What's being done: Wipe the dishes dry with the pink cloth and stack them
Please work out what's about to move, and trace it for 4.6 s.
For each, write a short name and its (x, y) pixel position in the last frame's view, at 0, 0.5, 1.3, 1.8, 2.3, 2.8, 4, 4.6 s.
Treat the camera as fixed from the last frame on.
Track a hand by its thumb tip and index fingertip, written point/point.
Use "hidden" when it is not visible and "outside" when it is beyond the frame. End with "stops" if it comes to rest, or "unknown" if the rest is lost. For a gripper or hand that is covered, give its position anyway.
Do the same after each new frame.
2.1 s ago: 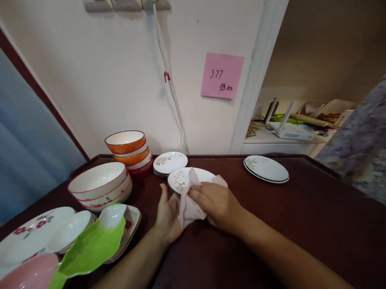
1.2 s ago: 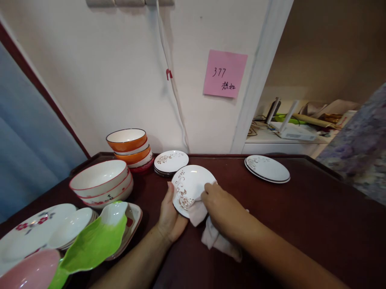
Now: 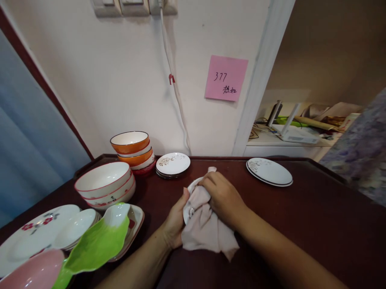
small white plate with brown floral pattern: (202, 201) (204, 197) (196, 193) (194, 191) (202, 181) (263, 155) (273, 164) (274, 164)
pink cloth: (206, 223) (199, 255) (224, 221) (221, 241) stops
left hand: (189, 188)/(206, 191) (184, 187)/(204, 190) (174, 184)/(189, 179) (172, 184)/(185, 178) (181, 184)/(192, 176) (197, 189)/(201, 183) stops
right hand: (206, 189)/(200, 190) (194, 215)/(187, 214) (227, 192)/(218, 189) (220, 184)/(220, 186) (222, 170)/(221, 172) (279, 161)/(275, 158) (289, 170)/(288, 169) (290, 169)/(290, 170)

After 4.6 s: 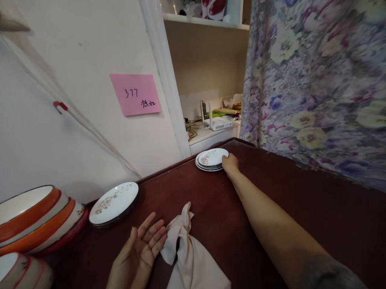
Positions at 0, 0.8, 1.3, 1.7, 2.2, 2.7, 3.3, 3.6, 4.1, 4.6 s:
small white plate with brown floral pattern: (113, 202) (113, 202) (113, 202) (113, 202) (113, 202) (113, 202) (114, 211) (115, 211) (127, 215) (133, 219)
pink cloth: (190, 254) (190, 254) (190, 254) (190, 254) (190, 254) (190, 254) (190, 254) (190, 254) (190, 254) (186, 267)
left hand: (145, 226)/(152, 212) (145, 228)/(153, 214) (144, 227)/(153, 213) (144, 227)/(153, 213) (141, 226)/(154, 215) (117, 237)/(149, 219) (117, 241)/(147, 220) (118, 239)/(147, 221) (98, 249)/(131, 221) (130, 235)/(129, 222)
right hand: (224, 156)/(225, 155) (222, 159)/(227, 159) (221, 158)/(227, 160) (221, 157)/(226, 159) (227, 153)/(233, 153) (142, 201)/(135, 195) (134, 211)/(130, 212) (134, 211)/(130, 212) (156, 211)/(144, 215) outside

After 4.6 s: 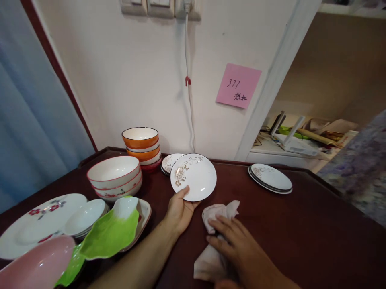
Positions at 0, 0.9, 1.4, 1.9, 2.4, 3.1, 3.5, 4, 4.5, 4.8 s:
small white plate with brown floral pattern: (194, 177) (204, 181) (205, 181) (208, 181) (206, 181) (207, 185) (204, 182) (219, 200) (226, 214) (220, 199)
pink cloth: (216, 239) (225, 193) (221, 202) (219, 203) (221, 204) (227, 204) (228, 197) (238, 207) (243, 192) (237, 207)
left hand: (190, 186)/(189, 178) (201, 190)/(197, 181) (202, 189)/(198, 178) (205, 191)/(201, 178) (205, 190)/(202, 179) (203, 193)/(200, 181) (201, 191)/(197, 181) (210, 203)/(210, 193) (213, 215)/(214, 206) (211, 202)/(212, 193)
right hand: (220, 267)/(212, 239) (228, 171)/(225, 171) (218, 181)/(220, 180) (221, 179)/(223, 179) (221, 177)/(222, 179) (227, 172)/(226, 184) (234, 168)/(224, 175) (223, 177)/(225, 170) (207, 197)/(202, 192) (224, 174)/(220, 170)

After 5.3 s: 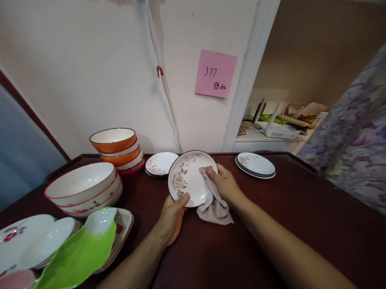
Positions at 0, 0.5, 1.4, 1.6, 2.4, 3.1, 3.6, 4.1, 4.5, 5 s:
small white plate with brown floral pattern: (193, 178) (206, 196) (199, 187) (191, 180) (191, 185) (188, 182) (189, 182) (196, 186) (197, 190) (192, 179)
pink cloth: (213, 202) (233, 202) (228, 200) (216, 208) (244, 165) (197, 189) (195, 187) (198, 186) (205, 188) (206, 188)
left hand: (188, 193)/(186, 177) (198, 200)/(201, 189) (192, 194)/(192, 182) (188, 189)/(186, 178) (178, 184)/(186, 179) (171, 182)/(188, 183) (171, 182)/(188, 181) (173, 183)/(190, 182) (190, 190)/(191, 182) (186, 188)/(187, 179)
right hand: (206, 171)/(204, 170) (213, 173)/(211, 173) (211, 169)/(210, 171) (202, 174)/(203, 174) (265, 144)/(251, 147) (178, 219)/(172, 195) (182, 213)/(173, 192) (181, 212)/(171, 192) (210, 170)/(206, 166) (209, 170)/(207, 167)

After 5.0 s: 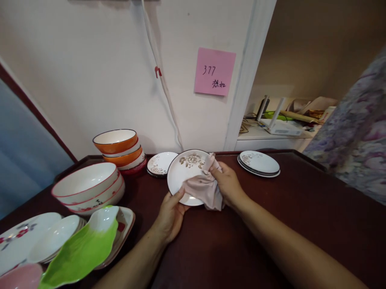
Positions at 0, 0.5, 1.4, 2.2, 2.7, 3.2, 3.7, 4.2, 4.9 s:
small white plate with brown floral pattern: (192, 177) (190, 182) (195, 180) (198, 182) (193, 179) (198, 182) (197, 182) (197, 188) (200, 185)
pink cloth: (206, 187) (204, 191) (209, 184) (214, 185) (212, 188) (214, 180) (214, 180) (215, 182) (219, 183)
left hand: (186, 187)/(187, 178) (188, 190)/(184, 179) (192, 191)/(192, 183) (193, 190)/(191, 184) (187, 188)/(187, 180) (187, 190)/(185, 183) (187, 190)/(186, 183) (192, 191)/(192, 184) (192, 190)/(192, 182)

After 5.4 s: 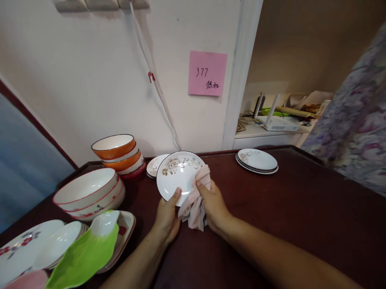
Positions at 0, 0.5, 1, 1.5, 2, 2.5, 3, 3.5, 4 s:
small white plate with brown floral pattern: (183, 178) (187, 184) (182, 182) (190, 169) (195, 186) (195, 187) (203, 193) (179, 182) (189, 180)
pink cloth: (195, 201) (211, 199) (200, 170) (207, 172) (212, 177) (189, 179) (219, 175) (183, 188) (212, 186)
left hand: (183, 188)/(180, 180) (183, 189)/(180, 182) (177, 189)/(177, 181) (169, 185)/(178, 178) (193, 198)/(192, 182) (197, 203)/(194, 190) (187, 195)/(195, 189) (173, 189)/(176, 179) (177, 186)/(183, 176)
right hand: (198, 180)/(197, 177) (201, 176)/(201, 178) (200, 184)/(191, 176) (206, 174)/(202, 169) (207, 168)/(206, 160) (186, 198)/(177, 182) (210, 165)/(207, 165) (176, 213)/(169, 197) (213, 161)/(208, 161)

